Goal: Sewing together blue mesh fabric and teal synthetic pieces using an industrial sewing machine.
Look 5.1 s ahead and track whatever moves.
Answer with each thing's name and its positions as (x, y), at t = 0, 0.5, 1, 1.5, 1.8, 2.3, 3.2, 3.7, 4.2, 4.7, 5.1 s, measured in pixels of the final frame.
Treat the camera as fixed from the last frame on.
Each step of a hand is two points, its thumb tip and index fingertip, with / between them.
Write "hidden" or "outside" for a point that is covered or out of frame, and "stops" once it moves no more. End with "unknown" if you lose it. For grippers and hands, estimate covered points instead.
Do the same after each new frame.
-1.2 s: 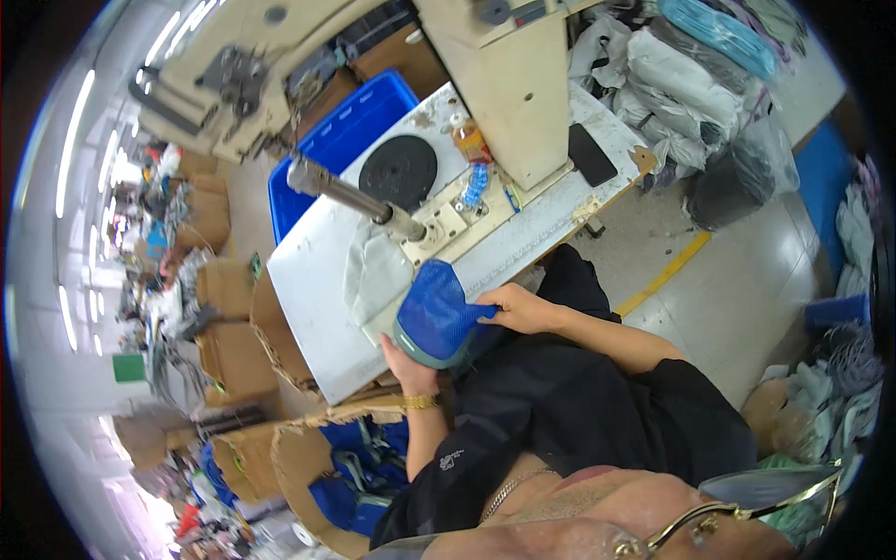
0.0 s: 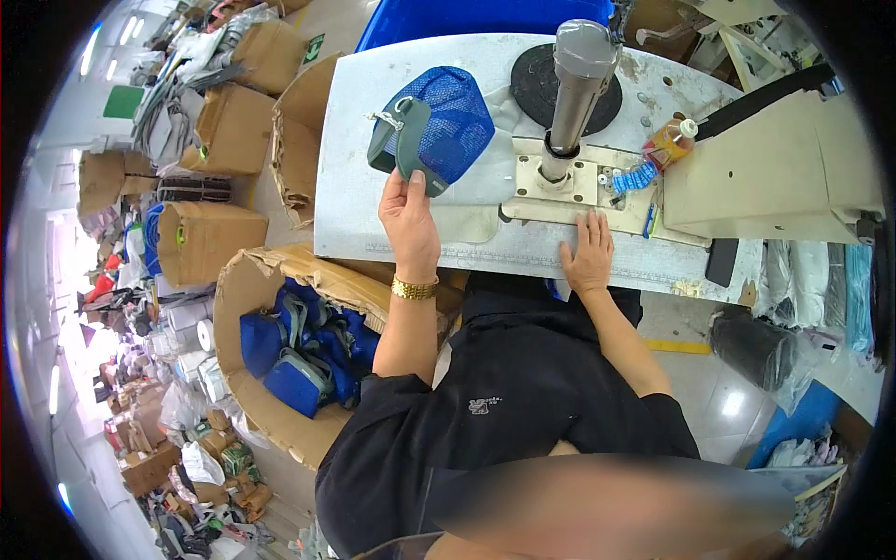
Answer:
blue mesh pouch with teal trim: (431, 129) (431, 58) hidden hidden hidden hidden hidden hidden hidden hidden hidden
left hand: (412, 178)/(411, 161) (414, 75)/(397, 62) (440, 193)/(419, 180) (442, 200)/(423, 183) unknown

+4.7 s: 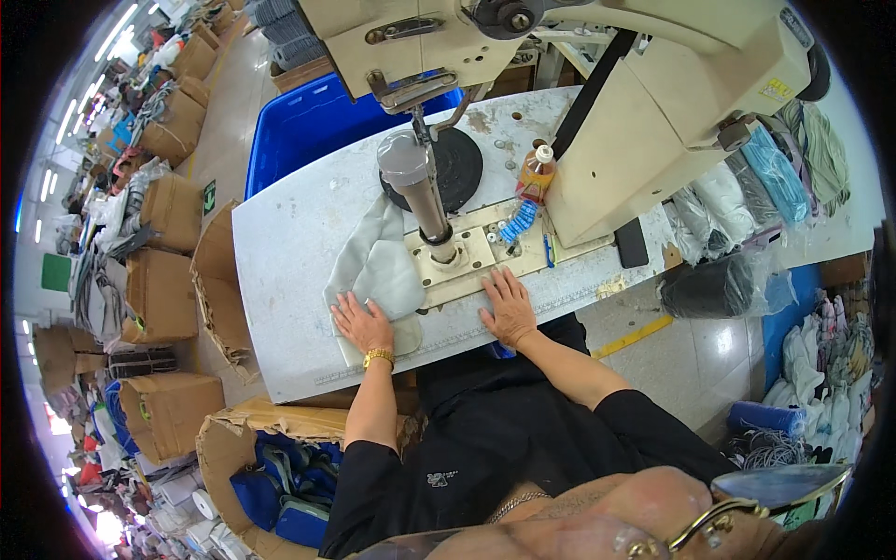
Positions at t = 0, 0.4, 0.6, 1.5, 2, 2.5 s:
blue fabric piece with teal trim: hidden hidden hidden (355, 468) (366, 451) (343, 462)
left hand: (369, 304)/(347, 294) (373, 298)/(352, 286) (361, 297)/(346, 290) (344, 468)/(339, 468) (408, 448)/(394, 441) (365, 465)/(362, 467)
right hand: (483, 312)/(486, 280) (486, 305)/(489, 275) (480, 306)/(481, 275) (490, 281)/(488, 254) (515, 273)/(511, 248) (489, 313)/(487, 283)

